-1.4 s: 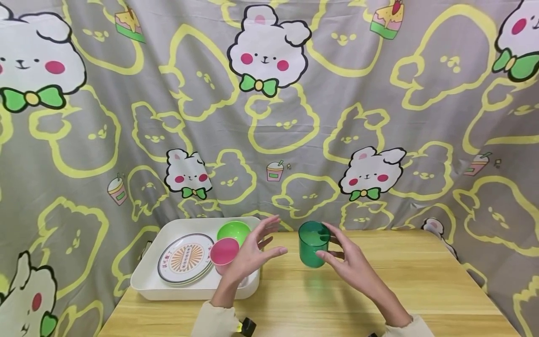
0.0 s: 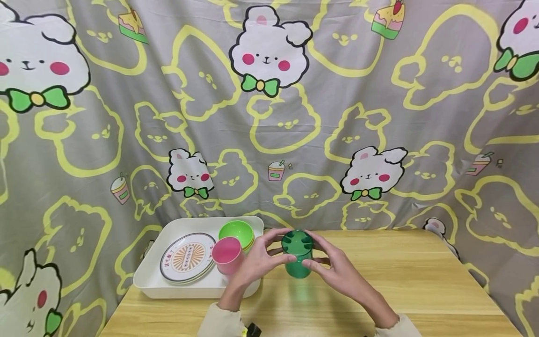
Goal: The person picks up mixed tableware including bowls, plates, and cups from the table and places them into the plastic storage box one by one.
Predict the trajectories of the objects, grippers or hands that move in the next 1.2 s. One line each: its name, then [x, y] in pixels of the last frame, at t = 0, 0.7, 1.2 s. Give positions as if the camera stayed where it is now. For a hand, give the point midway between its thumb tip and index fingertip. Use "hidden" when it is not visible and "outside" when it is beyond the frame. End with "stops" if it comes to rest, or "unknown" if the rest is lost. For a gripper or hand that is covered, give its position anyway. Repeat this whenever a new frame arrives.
translucent green cup: [297, 254] [268, 242] [238, 234]
left hand: [294, 245] [263, 234] [230, 227]
right hand: [304, 247] [314, 253] [330, 263]

